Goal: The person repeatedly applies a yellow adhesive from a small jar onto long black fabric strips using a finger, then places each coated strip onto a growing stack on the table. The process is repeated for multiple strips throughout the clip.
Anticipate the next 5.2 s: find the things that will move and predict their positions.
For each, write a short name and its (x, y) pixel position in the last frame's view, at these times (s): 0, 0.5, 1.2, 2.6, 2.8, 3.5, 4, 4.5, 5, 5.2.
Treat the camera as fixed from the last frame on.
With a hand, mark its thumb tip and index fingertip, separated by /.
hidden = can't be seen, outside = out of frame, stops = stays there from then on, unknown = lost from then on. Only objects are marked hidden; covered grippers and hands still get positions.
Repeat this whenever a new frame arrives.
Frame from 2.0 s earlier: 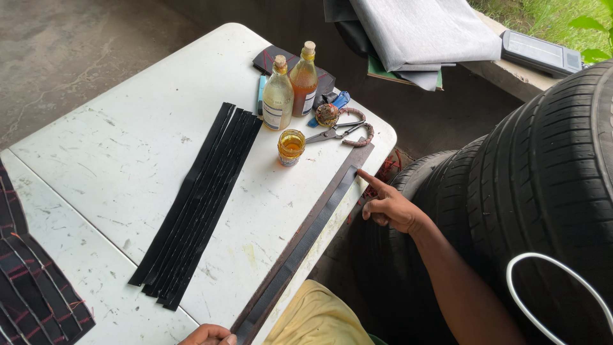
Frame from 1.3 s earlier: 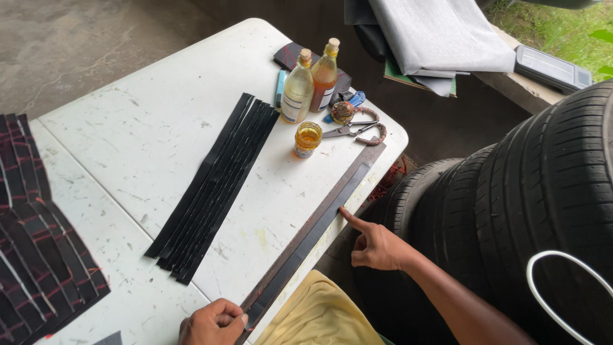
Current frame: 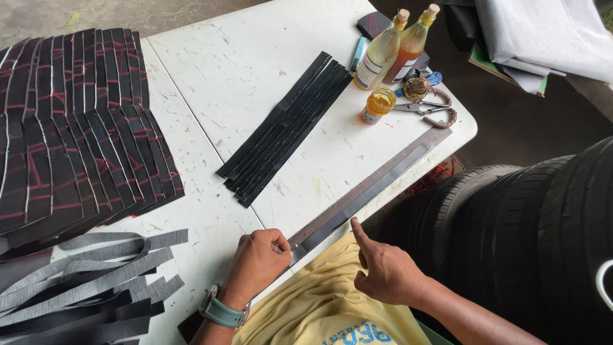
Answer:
long black fabric strip: (355, 204) (352, 205) (341, 208) (307, 152) (270, 143) (272, 115) stops
long black fabric strip: hidden hidden hidden hidden hidden hidden hidden (87, 238) (212, 244) (239, 243)
right hand: (364, 275)/(359, 214) (348, 283)/(335, 230) (312, 302)/(296, 255) (378, 80)/(385, 48) (331, 55)/(335, 27) (327, 50)/(322, 37) (316, 27)/outside (241, 162)/(228, 117) (220, 244)/(212, 194) (257, 227)/(257, 186)

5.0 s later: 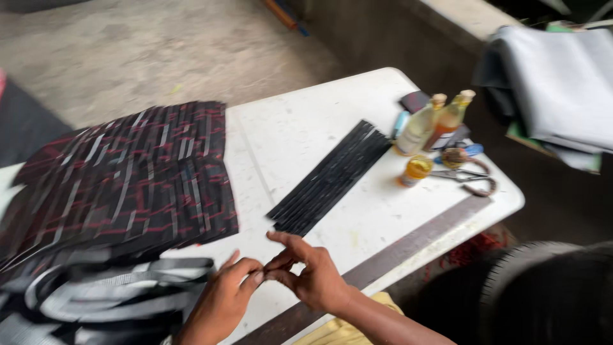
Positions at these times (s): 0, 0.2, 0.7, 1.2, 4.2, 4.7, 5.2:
long black fabric strip: (261, 275) (283, 278) (395, 259) (400, 264) (401, 266) (398, 268) (394, 265)
left hand: (261, 273)/(263, 271) (295, 281)/(295, 269) (330, 298)/(322, 295) (329, 305)/(319, 300) (316, 307)/(308, 299) (313, 309)/(306, 303) (316, 309)/(306, 297)
right hand: (269, 275)/(269, 229) (302, 264)/(305, 227) (471, 210)/(488, 200) (487, 211)/(513, 188) (493, 254)/(492, 219) (486, 261)/(483, 220) (463, 278)/(452, 231)

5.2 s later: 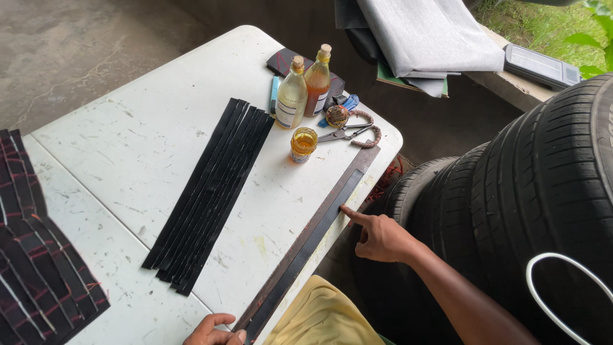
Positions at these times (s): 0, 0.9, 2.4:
long black fabric strip: (303, 254) (301, 256) (288, 264)
left hand: (241, 331)/(228, 323) (241, 331)/(229, 319) (232, 340)/(218, 330)
right hand: (362, 248)/(343, 203) (312, 150)/(303, 140) (319, 325)/(297, 260)

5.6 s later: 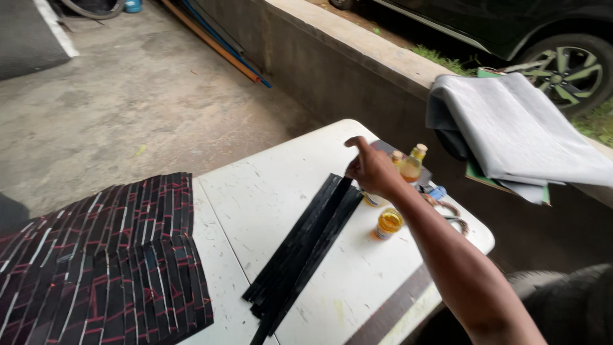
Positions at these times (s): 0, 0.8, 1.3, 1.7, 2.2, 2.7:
long black fabric strip: (305, 259) (290, 230) (288, 220) (288, 226) stops
right hand: (351, 173)/(351, 147) (327, 167)/(326, 151) (328, 164)/(326, 144) (310, 157)/(314, 134) (295, 286)/(291, 239) outside/(243, 288)

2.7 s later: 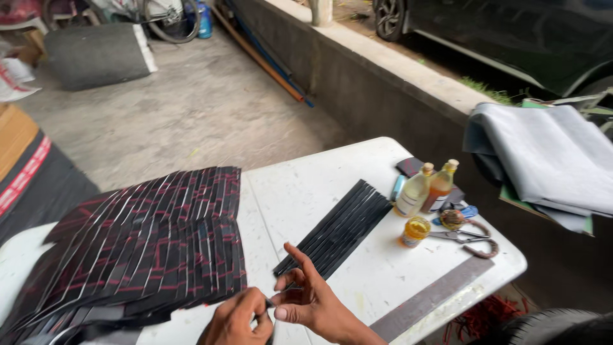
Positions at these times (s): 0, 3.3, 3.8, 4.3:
long black fabric strip: (262, 314) (410, 315) (409, 319) (400, 322)
right hand: (278, 310)/(286, 254) (491, 309)/(485, 271) (483, 324)/(475, 280) (457, 344)/(449, 290)

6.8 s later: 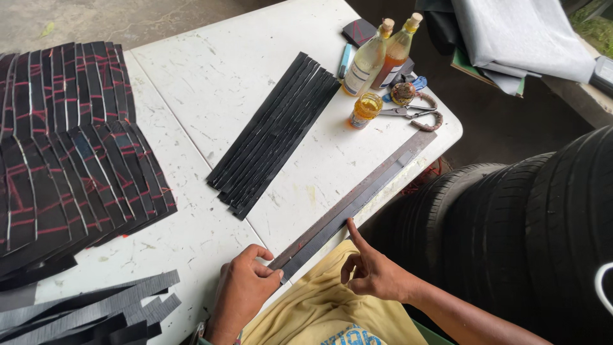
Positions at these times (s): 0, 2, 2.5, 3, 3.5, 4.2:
long black fabric strip: (341, 219) (345, 219) (342, 224) (317, 179) (258, 125) (256, 113)
right hand: (353, 285)/(352, 219) (417, 160)/(429, 124) (411, 165)/(420, 127) (391, 57)/(405, 5) (309, 51)/(310, 24) (303, 53)/(302, 31)

